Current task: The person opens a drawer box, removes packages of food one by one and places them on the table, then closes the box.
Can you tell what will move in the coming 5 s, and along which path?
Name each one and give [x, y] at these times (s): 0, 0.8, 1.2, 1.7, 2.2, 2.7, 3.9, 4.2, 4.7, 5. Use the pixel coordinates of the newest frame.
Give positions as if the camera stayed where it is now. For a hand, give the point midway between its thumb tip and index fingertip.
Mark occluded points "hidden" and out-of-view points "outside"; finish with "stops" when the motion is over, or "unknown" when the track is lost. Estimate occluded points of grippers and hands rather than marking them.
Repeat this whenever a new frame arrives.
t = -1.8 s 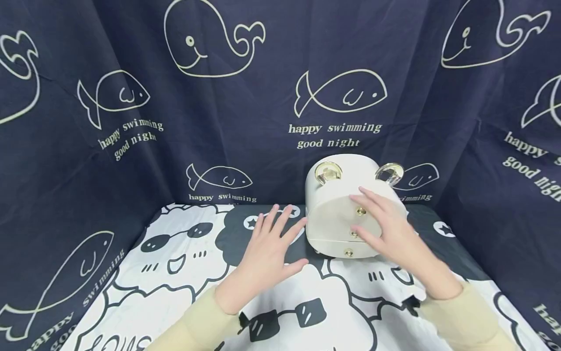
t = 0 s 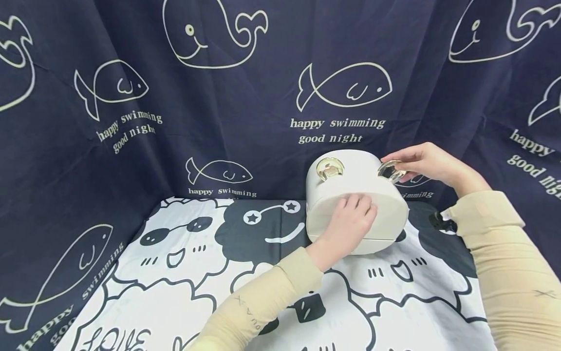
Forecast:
white arched top drawer with gold knob: [361, 207] [361, 207] [360, 208] [362, 209] [364, 214] [365, 217] [366, 226] stops
left hand: [378, 209] [377, 210] [377, 212] [378, 219] [384, 229] [384, 236] [390, 249] [389, 251] [391, 255] [389, 243]

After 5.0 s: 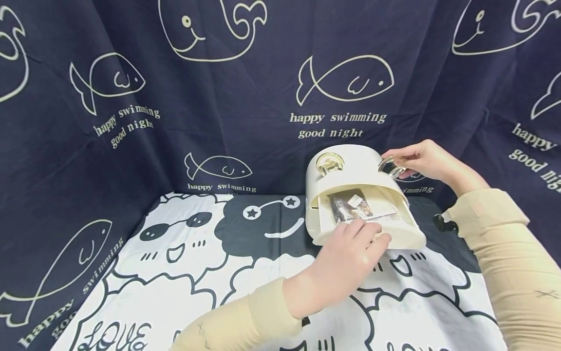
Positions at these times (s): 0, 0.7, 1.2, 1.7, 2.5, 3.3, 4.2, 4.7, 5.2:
clear plastic food packet: [358, 206] [358, 206] [358, 206] [358, 206] [365, 205] [364, 207] [372, 202] [377, 197] [380, 198]
left hand: [389, 239] [358, 207] [353, 215] [355, 217] [353, 222] [357, 220] [370, 207] [371, 192] [374, 188]

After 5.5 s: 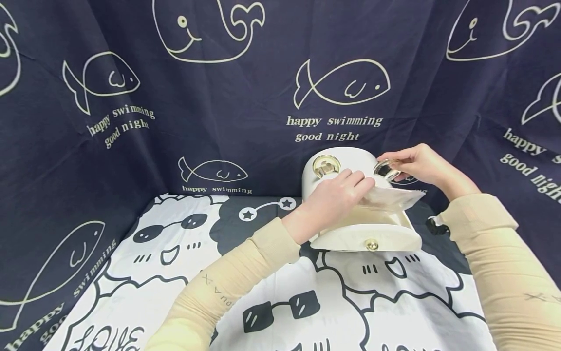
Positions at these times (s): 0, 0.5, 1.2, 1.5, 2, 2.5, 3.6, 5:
clear plastic food packet: [382, 198] [388, 193] [388, 184] [373, 176] [347, 172] [313, 173] [285, 182] [278, 195]
left hand: [370, 187] [373, 182] [361, 172] [343, 163] [318, 165] [289, 167] [267, 175] [269, 188]

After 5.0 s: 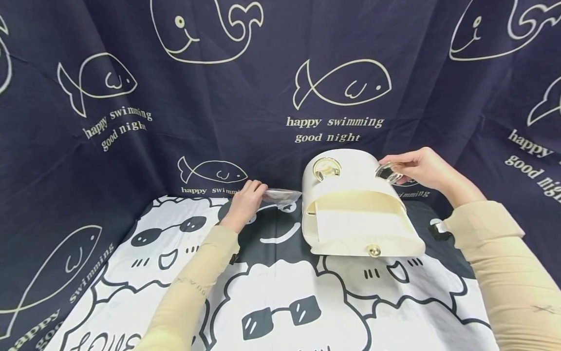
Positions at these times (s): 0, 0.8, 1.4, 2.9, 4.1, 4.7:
clear plastic food packet: [277, 197] [279, 200] [276, 201] [273, 208] [269, 214] [263, 218]
left hand: [268, 190] [271, 194] [265, 196] [267, 212] [262, 225] [263, 222]

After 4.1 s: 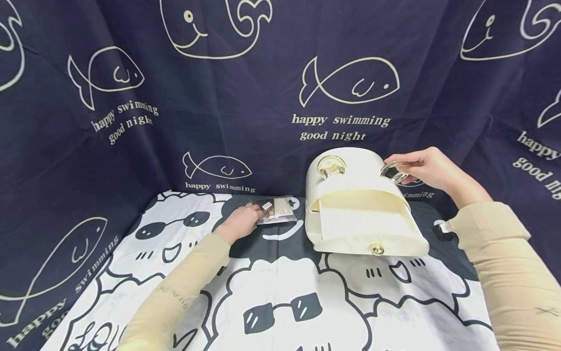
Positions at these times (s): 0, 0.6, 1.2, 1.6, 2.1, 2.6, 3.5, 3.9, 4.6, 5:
left hand: [265, 221] [267, 218] [279, 213] [292, 210] [325, 222] [357, 245] [389, 256] [392, 258] [393, 253] [391, 246]

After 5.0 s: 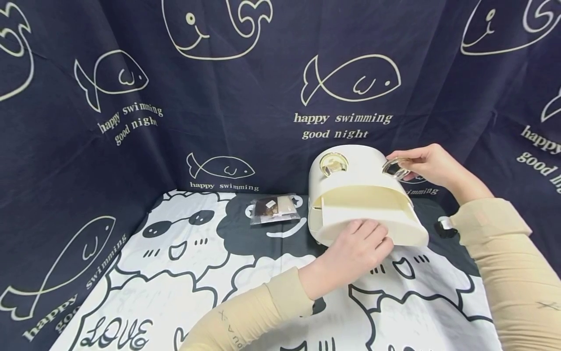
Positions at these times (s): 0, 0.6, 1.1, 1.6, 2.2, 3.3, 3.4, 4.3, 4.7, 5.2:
white arched top drawer with gold knob: [369, 217] [367, 211] [366, 208] [364, 206] stops
left hand: [393, 242] [390, 233] [384, 223] [383, 217] [379, 209] [374, 219] [373, 221] [371, 230] stops

